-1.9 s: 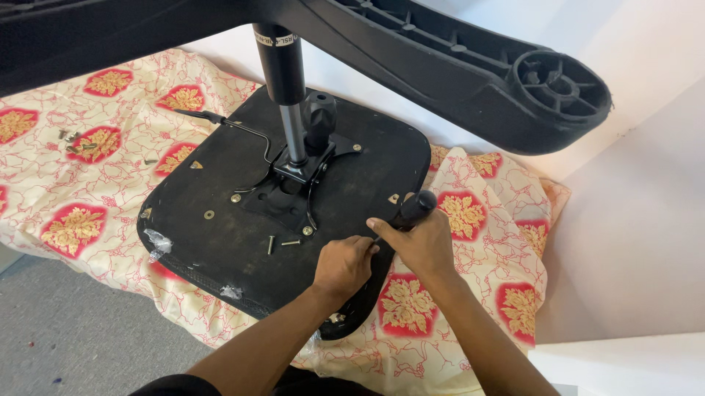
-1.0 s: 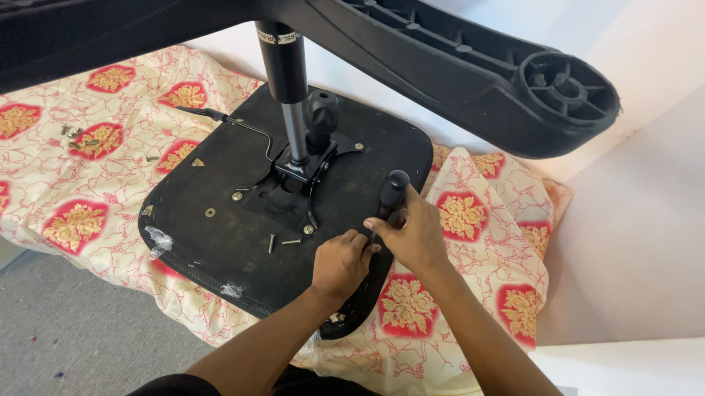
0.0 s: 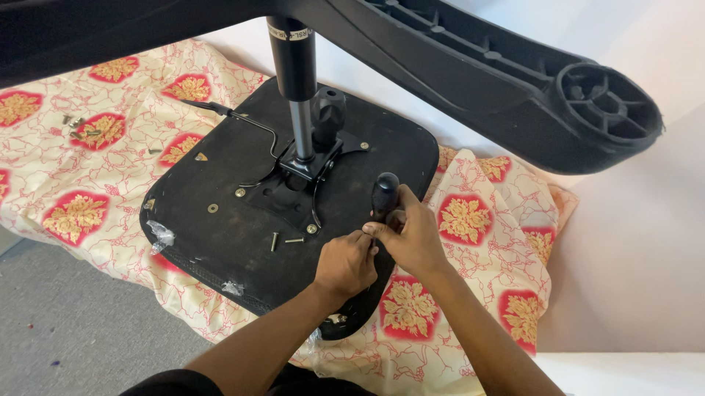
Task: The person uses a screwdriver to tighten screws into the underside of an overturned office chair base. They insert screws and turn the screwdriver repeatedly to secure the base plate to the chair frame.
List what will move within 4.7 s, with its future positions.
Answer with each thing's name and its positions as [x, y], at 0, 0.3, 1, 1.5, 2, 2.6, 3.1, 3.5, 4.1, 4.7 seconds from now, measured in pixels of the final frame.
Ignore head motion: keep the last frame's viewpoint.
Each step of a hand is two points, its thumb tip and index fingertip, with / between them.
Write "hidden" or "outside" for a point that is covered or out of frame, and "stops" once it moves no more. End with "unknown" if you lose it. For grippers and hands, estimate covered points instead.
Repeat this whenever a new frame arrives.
black-handled screwdriver: [381, 207] [394, 206] [389, 209] [397, 210] [392, 210] [389, 207] [393, 204] [399, 206] [391, 207] [401, 207]
right hand: [364, 226]/[383, 205] [371, 224]/[393, 196] [374, 231]/[376, 210] [372, 230]/[387, 216] [365, 226]/[389, 218] [377, 230]/[373, 212] [372, 226]/[392, 212] [372, 223]/[395, 211] [373, 225]/[411, 161] [395, 204]/[412, 162]

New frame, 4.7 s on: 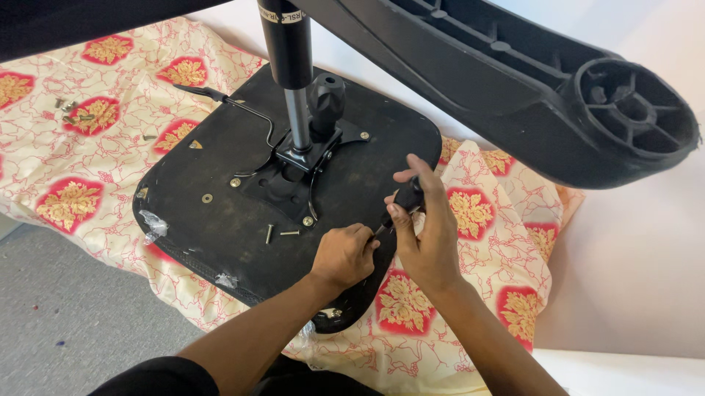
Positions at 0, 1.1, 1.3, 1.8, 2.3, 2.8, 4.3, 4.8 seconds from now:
right hand: [392, 203]/[412, 160] [385, 213]/[390, 174] [374, 209]/[387, 177] [377, 208]/[399, 174] [387, 208]/[386, 159] [384, 208]/[400, 176] [383, 208]/[389, 183] [384, 210]/[400, 186]

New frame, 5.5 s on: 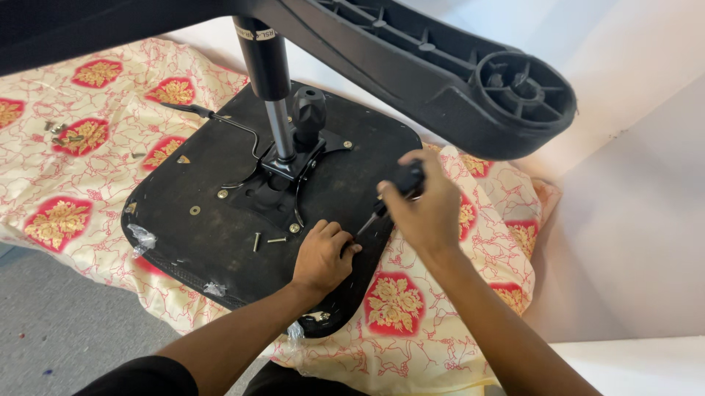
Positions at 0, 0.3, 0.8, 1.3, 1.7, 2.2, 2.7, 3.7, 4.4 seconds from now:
black-handled screwdriver: [389, 198] [412, 188] [381, 210] [380, 217] [378, 224] [370, 238] [345, 239] [310, 216] [310, 216]
silver screw: [277, 240] [277, 240] [277, 240] [277, 240] [277, 240] hidden hidden [370, 214] [384, 215]
left hand: [356, 245]/[351, 244] [352, 246]/[354, 244] [352, 248]/[353, 244] [349, 249]/[353, 243] [352, 246]/[348, 237] [301, 227]/[309, 218] [285, 250]/[293, 245] [366, 217]/[373, 202] [378, 227]/[377, 215]
right hand: [382, 182]/[401, 162] [426, 171]/[448, 161] [406, 200]/[422, 202] [405, 209]/[419, 211] [406, 220]/[412, 222] [392, 224]/[408, 230] [347, 213]/[375, 200] [373, 217]/[371, 215] [385, 216]/[386, 213]

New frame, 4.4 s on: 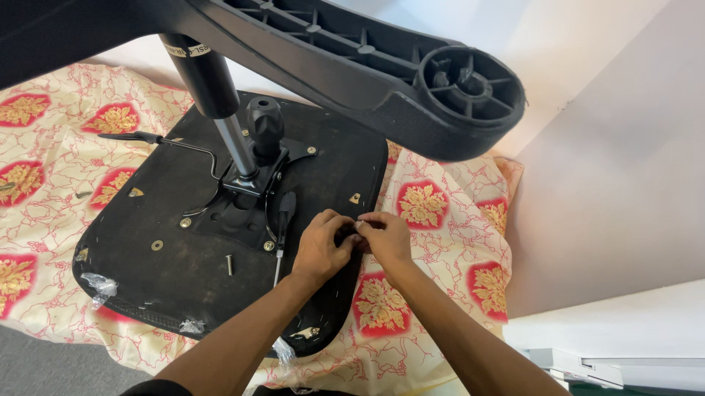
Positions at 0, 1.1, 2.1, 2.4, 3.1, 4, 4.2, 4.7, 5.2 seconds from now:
silver screw: [357, 224] [358, 192] [354, 193] [354, 193] hidden hidden hidden [350, 193] hidden
left hand: [353, 237]/[351, 224] [356, 197]/[356, 194] [350, 198]/[350, 197] [349, 198]/[349, 195] [347, 198]/[347, 187] [347, 198]/[347, 193] stops
right hand: [359, 224]/[359, 220] [361, 192]/[362, 187] [358, 193]/[356, 187] [359, 193]/[356, 185] [349, 191]/[365, 201] [352, 190]/[352, 187] [351, 191]/[360, 190] [352, 195]/[366, 199] [352, 191]/[358, 186]

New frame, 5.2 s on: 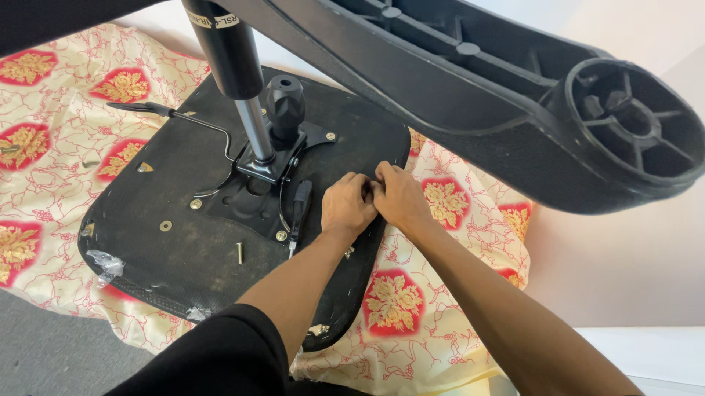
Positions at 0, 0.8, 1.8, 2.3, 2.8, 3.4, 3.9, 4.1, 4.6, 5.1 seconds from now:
black-handled screwdriver: [297, 222] [297, 222] [297, 222] [297, 222] [297, 222] [297, 222] [311, 200] [316, 258] [339, 244] [407, 168]
left hand: [369, 189]/[368, 186] [369, 190]/[366, 183] [365, 192]/[366, 185] [363, 195]/[361, 174] [364, 190]/[363, 177] [366, 181]/[364, 177] [378, 189]/[377, 188] [368, 179]/[370, 174] [358, 159]/[361, 149] [350, 185]/[354, 179]
right hand: [375, 183]/[381, 178] [376, 184]/[384, 175] [367, 179]/[381, 186] [374, 186]/[380, 181] [368, 179]/[381, 191] [368, 209]/[376, 228] [309, 237]/[326, 231] [308, 241]/[327, 237] [333, 232]/[334, 243] [396, 166]/[390, 165]

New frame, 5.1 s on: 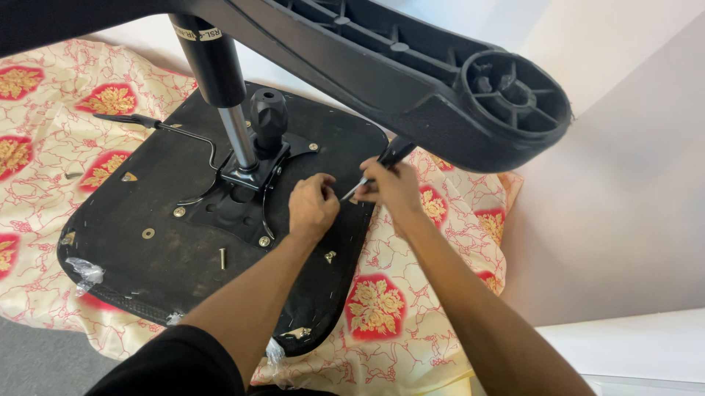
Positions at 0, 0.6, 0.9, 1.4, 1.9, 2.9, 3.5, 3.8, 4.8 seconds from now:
black-handled screwdriver: [377, 169] [376, 159] [373, 158] [373, 158] [374, 156] [370, 152] [362, 160] hidden hidden
black star-shaped chair base: [333, 44] [333, 44] [333, 44] [333, 44] [333, 44] [333, 44] [333, 44] [307, 14] [289, 19]
left hand: [327, 187]/[331, 182] [355, 196]/[353, 188] [356, 195]/[353, 189] [354, 193]/[354, 186] [357, 191]/[354, 186] [360, 190]/[354, 180] [359, 182]/[347, 185] [371, 188]/[358, 187] [361, 186]/[358, 182]
right hand: [367, 168]/[363, 167] [374, 149]/[372, 155] [369, 152]/[371, 147] [366, 152]/[370, 145] [366, 156]/[374, 167] [354, 153]/[367, 159] [345, 160]/[366, 158] [325, 190]/[379, 134] [304, 186]/[335, 113]

